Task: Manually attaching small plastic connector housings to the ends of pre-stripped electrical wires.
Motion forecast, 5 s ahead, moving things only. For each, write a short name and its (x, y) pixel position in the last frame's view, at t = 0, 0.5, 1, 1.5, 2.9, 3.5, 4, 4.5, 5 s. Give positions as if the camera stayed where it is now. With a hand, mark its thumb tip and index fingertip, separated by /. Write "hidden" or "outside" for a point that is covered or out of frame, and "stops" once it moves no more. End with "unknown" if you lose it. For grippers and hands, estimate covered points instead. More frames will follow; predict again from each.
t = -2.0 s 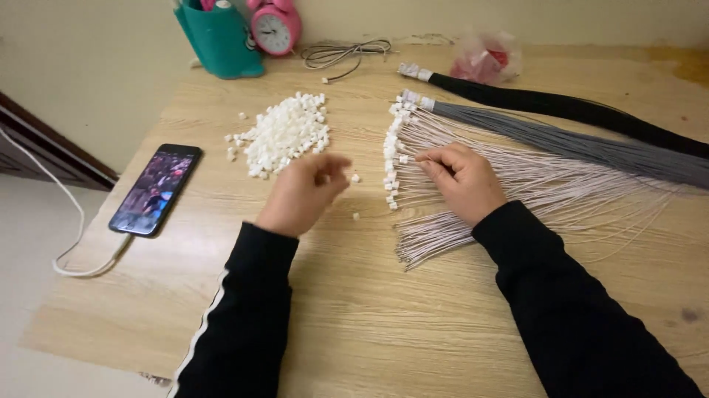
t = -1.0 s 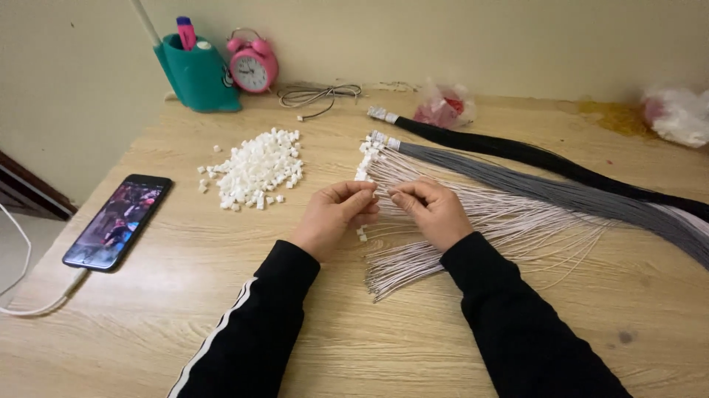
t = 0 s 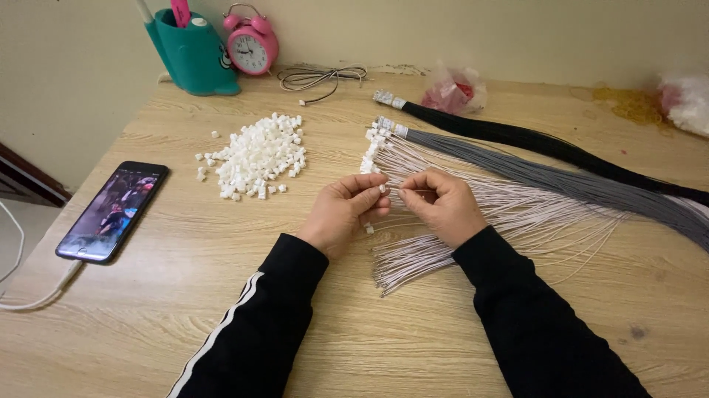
few thin white wires: (401, 189) (400, 189) (403, 191) (402, 192) (388, 200) (389, 191) (388, 193) (390, 194) (394, 190)
few thin white wires: hidden hidden hidden hidden (396, 239) (406, 216) (399, 233) (400, 239) (408, 203)
right hand: (400, 195)/(400, 188) (402, 197)/(400, 192) (401, 196)/(401, 196) (399, 196)/(403, 196) (402, 241)/(408, 237) (408, 225)/(411, 222) (399, 237)/(405, 235) (399, 248)/(411, 244) (410, 207)/(416, 216)

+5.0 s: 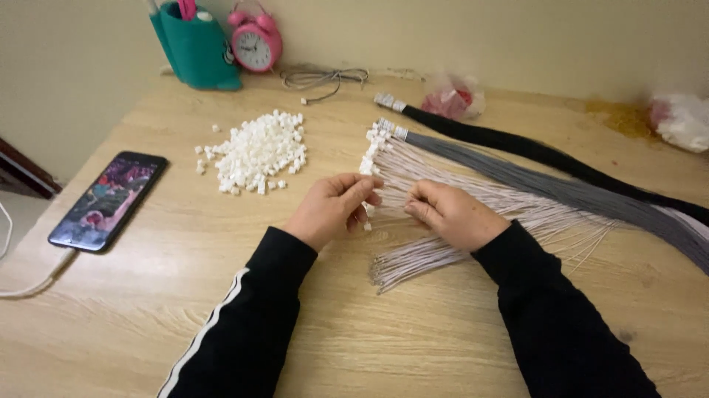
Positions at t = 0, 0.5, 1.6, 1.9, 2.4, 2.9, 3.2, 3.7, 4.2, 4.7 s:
small white connector housing: hidden hidden (332, 199) (332, 198) (353, 195) (376, 190) (378, 188) (385, 189) (387, 193) (385, 196)
left hand: (370, 183)/(380, 183) (386, 197)/(386, 192) (326, 193)/(333, 179) (329, 205)/(335, 193) (331, 199)/(333, 197) (374, 190)/(381, 180) (372, 184)/(380, 180) (378, 183)/(386, 190) (381, 185)/(387, 195) (383, 184)/(385, 196)
right hand: (408, 205)/(413, 215) (409, 195)/(404, 201) (407, 202)/(404, 196) (407, 199)/(404, 198) (409, 201)/(406, 195) (406, 200)/(406, 194) (405, 199)/(406, 193) (403, 198)/(405, 195) (401, 200)/(405, 197) (400, 199)/(401, 198)

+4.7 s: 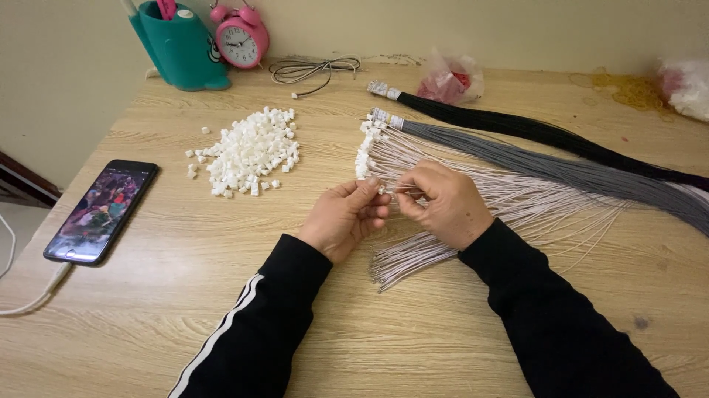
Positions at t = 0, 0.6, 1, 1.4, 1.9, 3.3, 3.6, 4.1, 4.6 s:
few thin white wires: (399, 192) (399, 189) (395, 180) (395, 180) (396, 178) (397, 180) (397, 181) (399, 184) (400, 186)
left hand: (377, 178)/(381, 190) (383, 181)/(387, 183) (382, 179)/(383, 178) (378, 178)/(380, 170) (380, 176)/(383, 174) (370, 184)/(374, 173) (370, 185)/(373, 173) (375, 187)/(379, 176) (379, 187)/(381, 177)

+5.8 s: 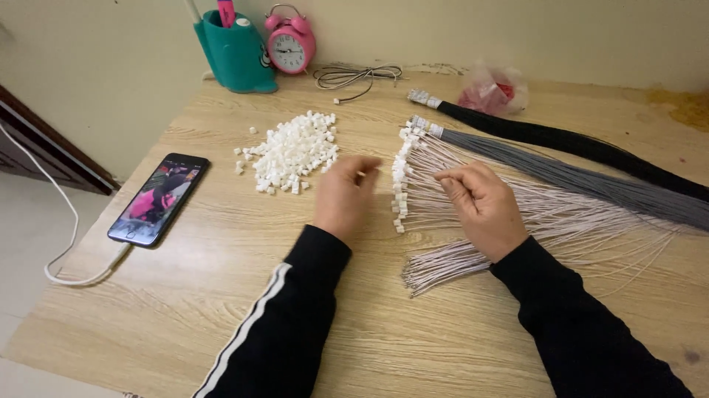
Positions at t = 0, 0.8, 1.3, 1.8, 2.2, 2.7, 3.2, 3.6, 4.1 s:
small white connector housing: hidden hidden (410, 184) (413, 185) (416, 186) (418, 191) (422, 192) stops
few thin white wires: (439, 178) (437, 183) (437, 187) (436, 186) (437, 188) (438, 192) stops
left hand: (375, 172)/(379, 161) (326, 175)/(331, 165) (405, 183)/(407, 166) (408, 181)/(410, 165) (413, 186)/(412, 167) (416, 190)/(414, 170) (418, 192)/(415, 174) stops
right hand: (446, 178)/(435, 176) (440, 186)/(436, 186) (439, 189)/(436, 186) (437, 191)/(435, 192) (436, 191)/(435, 193) (438, 194)/(438, 198) stops

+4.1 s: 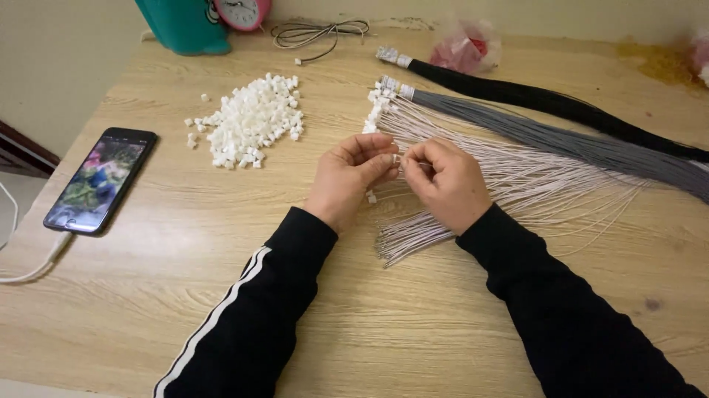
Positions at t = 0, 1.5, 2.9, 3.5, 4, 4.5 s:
few thin white wires: hidden (405, 222) (403, 167) (402, 164) (411, 155) (415, 143)
left hand: (393, 158)/(389, 140) (368, 150)/(380, 143) (306, 143)/(304, 141) (320, 152)/(320, 143) (363, 123)/(361, 117) (390, 149)/(399, 138)
right hand: (408, 161)/(407, 166) (408, 226)/(415, 220) (408, 172)/(401, 173) (407, 168)/(400, 168) (415, 161)/(408, 160) (417, 149)/(411, 148)

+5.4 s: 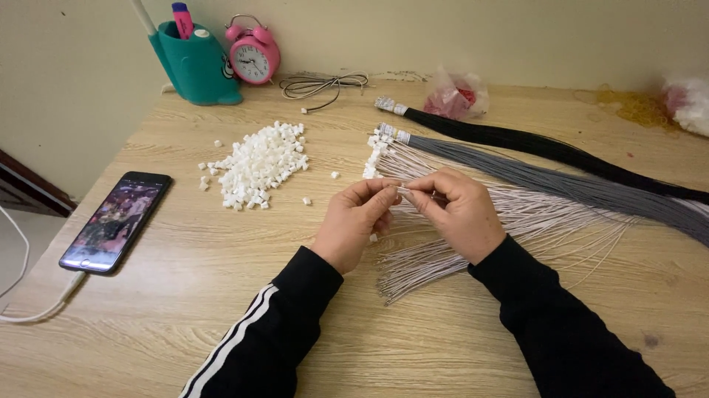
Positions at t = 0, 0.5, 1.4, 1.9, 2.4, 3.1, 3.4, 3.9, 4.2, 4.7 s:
few thin white wires: (411, 192) (411, 193) (412, 186) (411, 188) (411, 190) (412, 191) (413, 193) (412, 189) (420, 175) (415, 185)
left hand: (394, 188)/(397, 185) (390, 190)/(396, 183) (394, 192)/(399, 187) (386, 187)/(394, 182) (384, 185)/(392, 180) (389, 187)/(394, 184) (393, 190)/(397, 186) (394, 189)/(395, 183) (373, 180)/(374, 176) (328, 174)/(330, 160)
right hand: (409, 193)/(406, 185) (411, 194)/(411, 186) (409, 185)/(410, 181) (413, 192)/(411, 192) (412, 193)/(412, 196) (412, 196)/(415, 197) (410, 198)/(413, 201) (412, 191)/(411, 196) (425, 173)/(417, 173) (415, 186)/(416, 185)

